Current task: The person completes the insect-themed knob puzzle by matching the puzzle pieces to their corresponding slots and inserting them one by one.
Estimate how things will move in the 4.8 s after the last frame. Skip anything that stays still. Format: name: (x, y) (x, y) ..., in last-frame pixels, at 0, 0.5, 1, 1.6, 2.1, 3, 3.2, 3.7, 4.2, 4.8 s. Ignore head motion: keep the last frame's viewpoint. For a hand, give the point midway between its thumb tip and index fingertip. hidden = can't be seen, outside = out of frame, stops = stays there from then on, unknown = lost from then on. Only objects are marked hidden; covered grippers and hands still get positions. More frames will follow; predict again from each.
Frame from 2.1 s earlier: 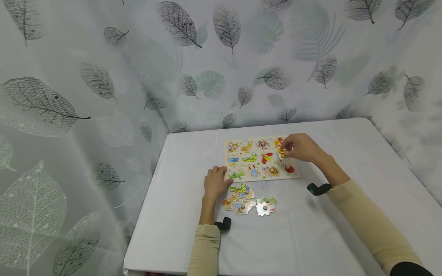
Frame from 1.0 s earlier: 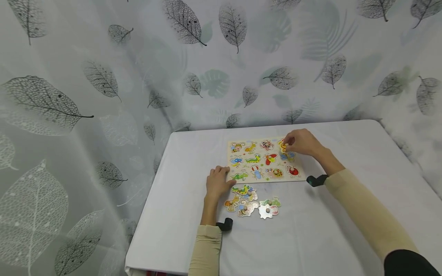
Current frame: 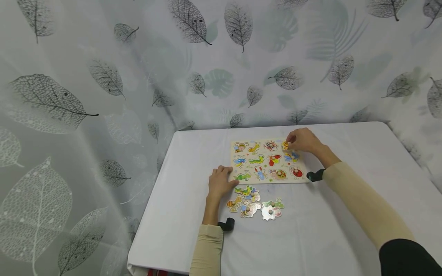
right hand: (290, 145) (289, 145) (289, 145) (289, 145) (292, 152) (300, 176) (302, 174) stops

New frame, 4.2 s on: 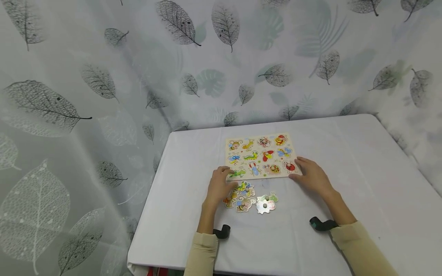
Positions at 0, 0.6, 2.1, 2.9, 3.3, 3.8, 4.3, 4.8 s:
green caterpillar puzzle piece: (240, 187) (241, 186) (243, 179) (249, 174) (249, 172) (250, 169) (250, 165) (250, 160)
left hand: (238, 178) (241, 187) (245, 181) (249, 176) (250, 172) (251, 169) (249, 166) (249, 161)

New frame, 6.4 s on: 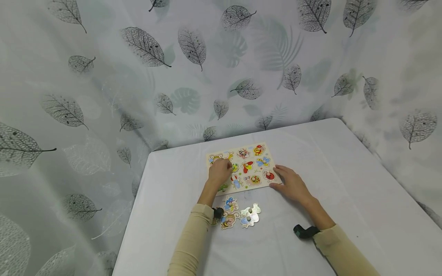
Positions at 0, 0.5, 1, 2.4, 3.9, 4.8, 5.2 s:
green grasshopper puzzle piece: (254, 209) (254, 209) (254, 209) (254, 209) (254, 209) (251, 203) (242, 196)
left hand: (233, 169) (234, 170) (233, 170) (246, 200) (252, 211) (248, 203) (240, 197)

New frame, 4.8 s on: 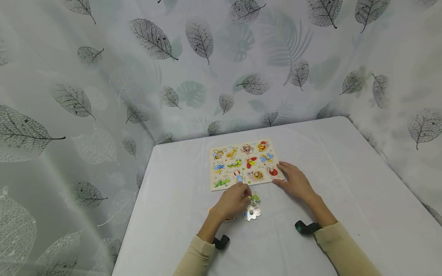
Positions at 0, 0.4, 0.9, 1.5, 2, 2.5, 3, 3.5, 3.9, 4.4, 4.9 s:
green grasshopper puzzle piece: (253, 199) (245, 191) (239, 188) (232, 186) (227, 184) (225, 183) stops
left hand: (252, 198) (243, 192) (237, 189) (230, 187) (226, 184) (224, 183) (223, 182) (224, 181) (224, 181) (224, 183) (217, 185)

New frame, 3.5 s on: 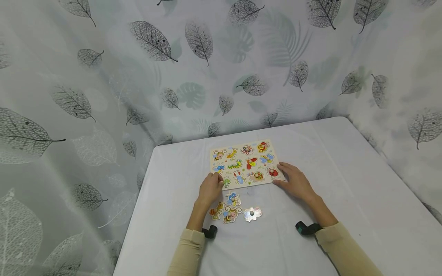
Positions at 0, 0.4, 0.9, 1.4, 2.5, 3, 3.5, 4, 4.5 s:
orange-yellow ant puzzle piece: (216, 211) (216, 211) (216, 211) (216, 211) (217, 209) (218, 207) (215, 200) (214, 193) (217, 187)
left hand: (224, 182) (224, 182) (224, 184) (217, 186) (218, 210) (217, 209) (215, 201) (214, 194) (216, 188)

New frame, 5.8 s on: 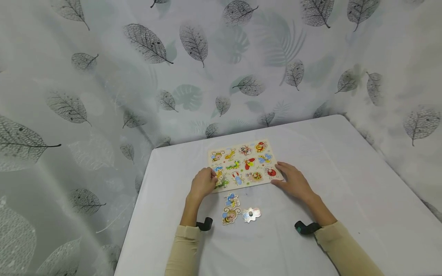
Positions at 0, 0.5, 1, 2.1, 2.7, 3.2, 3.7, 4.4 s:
orange-yellow ant puzzle piece: (219, 176) (221, 169) (223, 165) (228, 161) (230, 158) (232, 155) stops
left hand: (218, 178) (220, 172) (223, 168) (227, 162) (228, 159) (230, 157) stops

